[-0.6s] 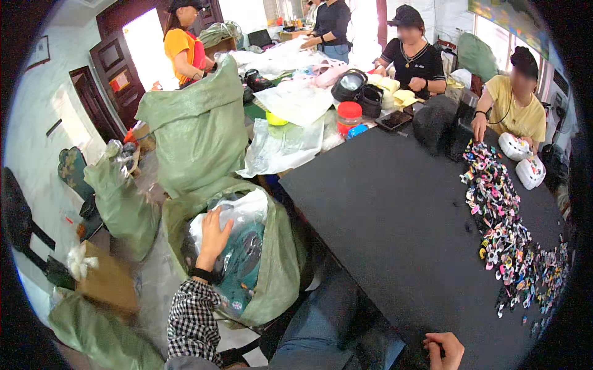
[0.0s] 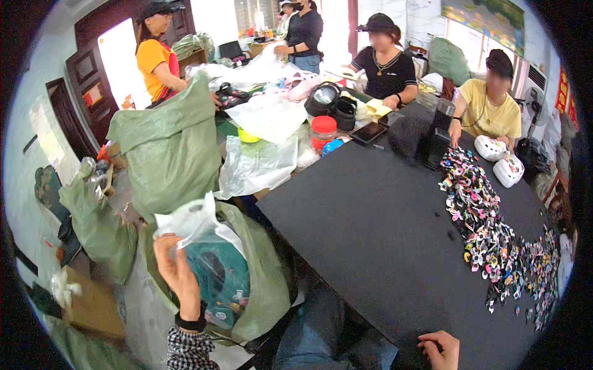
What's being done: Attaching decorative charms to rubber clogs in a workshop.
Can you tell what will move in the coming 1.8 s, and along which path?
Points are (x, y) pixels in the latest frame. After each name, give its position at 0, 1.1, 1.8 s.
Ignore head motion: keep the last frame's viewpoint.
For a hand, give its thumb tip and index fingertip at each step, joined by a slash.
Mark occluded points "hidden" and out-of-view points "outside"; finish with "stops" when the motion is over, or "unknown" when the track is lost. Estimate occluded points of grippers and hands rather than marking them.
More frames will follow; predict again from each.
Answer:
clear plastic bag of teal clogs: (211, 264) (404, 232) (373, 227)
left hand: (180, 245)/(179, 244) (358, 250)/(378, 229) (286, 204)/(291, 196)
right hand: (430, 343)/(424, 339) (429, 355)/(426, 345) (415, 262)/(397, 237)

